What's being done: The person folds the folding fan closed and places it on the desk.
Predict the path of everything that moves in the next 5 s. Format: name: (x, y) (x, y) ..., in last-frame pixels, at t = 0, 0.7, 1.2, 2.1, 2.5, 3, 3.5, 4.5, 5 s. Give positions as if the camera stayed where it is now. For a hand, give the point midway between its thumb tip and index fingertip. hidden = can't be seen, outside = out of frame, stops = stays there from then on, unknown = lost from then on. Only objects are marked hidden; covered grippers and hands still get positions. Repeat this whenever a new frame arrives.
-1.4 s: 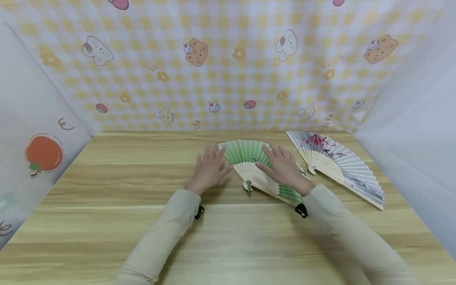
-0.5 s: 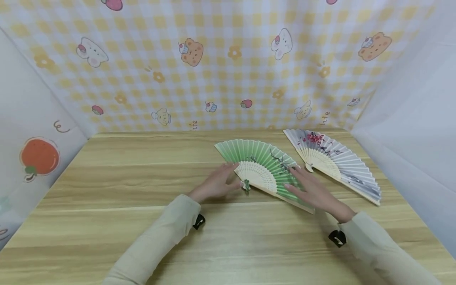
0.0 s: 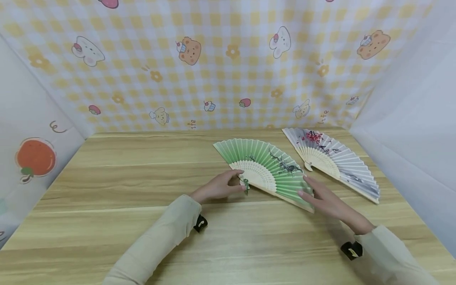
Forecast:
right hand: (301, 184) (311, 191) (314, 192) (318, 194) (318, 198) (314, 200) (313, 200) (312, 199) (308, 197)

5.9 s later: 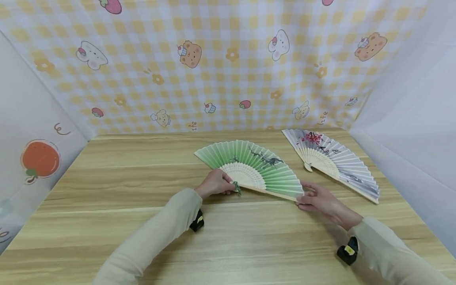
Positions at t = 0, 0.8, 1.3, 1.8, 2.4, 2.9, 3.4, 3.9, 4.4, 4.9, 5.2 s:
green folding fan: (246, 164) (238, 165) (232, 165) (229, 166) (224, 165) stops
left hand: (231, 190) (226, 193) (224, 195) (221, 194) (217, 191) (216, 191) (207, 187) (187, 174) (173, 168) stops
right hand: (299, 191) (292, 186) (288, 181) (284, 177) (280, 174) (278, 172) stops

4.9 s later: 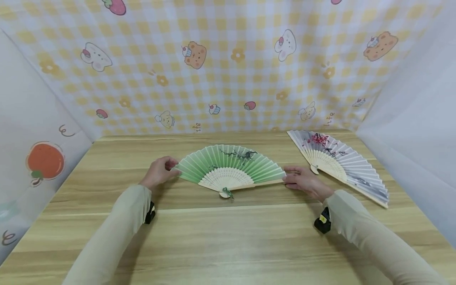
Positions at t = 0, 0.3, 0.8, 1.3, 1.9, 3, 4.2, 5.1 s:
green folding fan: (227, 167) (227, 167) (227, 167) (227, 167) (229, 168) (234, 166) (235, 161) (235, 152)
left hand: (174, 169) (175, 168) (175, 169) (175, 169) (178, 169) (180, 169) (177, 167) (171, 158)
right hand: (283, 175) (282, 175) (282, 174) (282, 174) (282, 174) (290, 173) (293, 167) (296, 157)

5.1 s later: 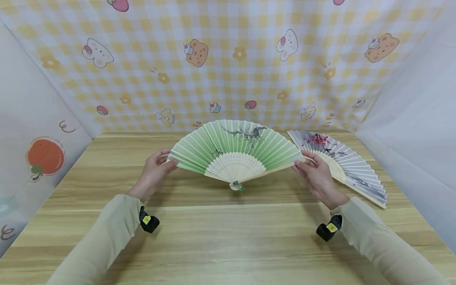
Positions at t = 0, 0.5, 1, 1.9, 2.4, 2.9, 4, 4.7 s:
green folding fan: (236, 151) (237, 149) (238, 146) (241, 153) (242, 157) (244, 161) (244, 165) (244, 167)
left hand: (171, 157) (174, 155) (171, 152) (174, 156) (178, 157) (182, 158) (190, 154) (196, 151)
right hand: (297, 157) (299, 155) (303, 152) (301, 153) (300, 151) (296, 149) (288, 147) (285, 146)

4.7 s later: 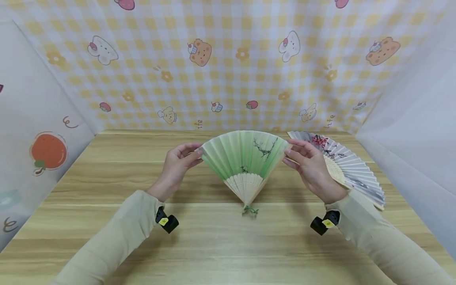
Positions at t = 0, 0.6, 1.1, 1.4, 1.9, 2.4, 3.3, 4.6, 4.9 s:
green folding fan: (245, 165) (247, 168) (246, 171) (246, 172) (247, 172) (245, 173) (245, 175) (246, 177) (246, 179)
left hand: (198, 149) (206, 147) (212, 147) (215, 147) (218, 144) (223, 142) (229, 142) (235, 146) (236, 147)
right hand: (286, 145) (282, 145) (278, 147) (275, 147) (273, 146) (269, 146) (266, 146) (261, 147) (261, 147)

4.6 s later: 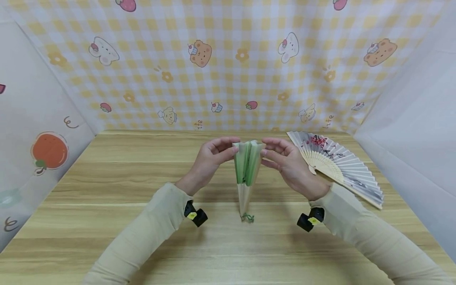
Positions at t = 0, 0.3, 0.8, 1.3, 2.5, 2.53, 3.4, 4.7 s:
green folding fan: (246, 177) (246, 178) (245, 177) (247, 178) (244, 179) (244, 179) (242, 181) (214, 185)
left hand: (235, 145) (236, 146) (236, 146) (239, 148) (238, 147) (238, 147) (239, 148) (211, 147)
right hand: (261, 146) (261, 147) (257, 149) (256, 148) (251, 150) (251, 150) (247, 152) (213, 151)

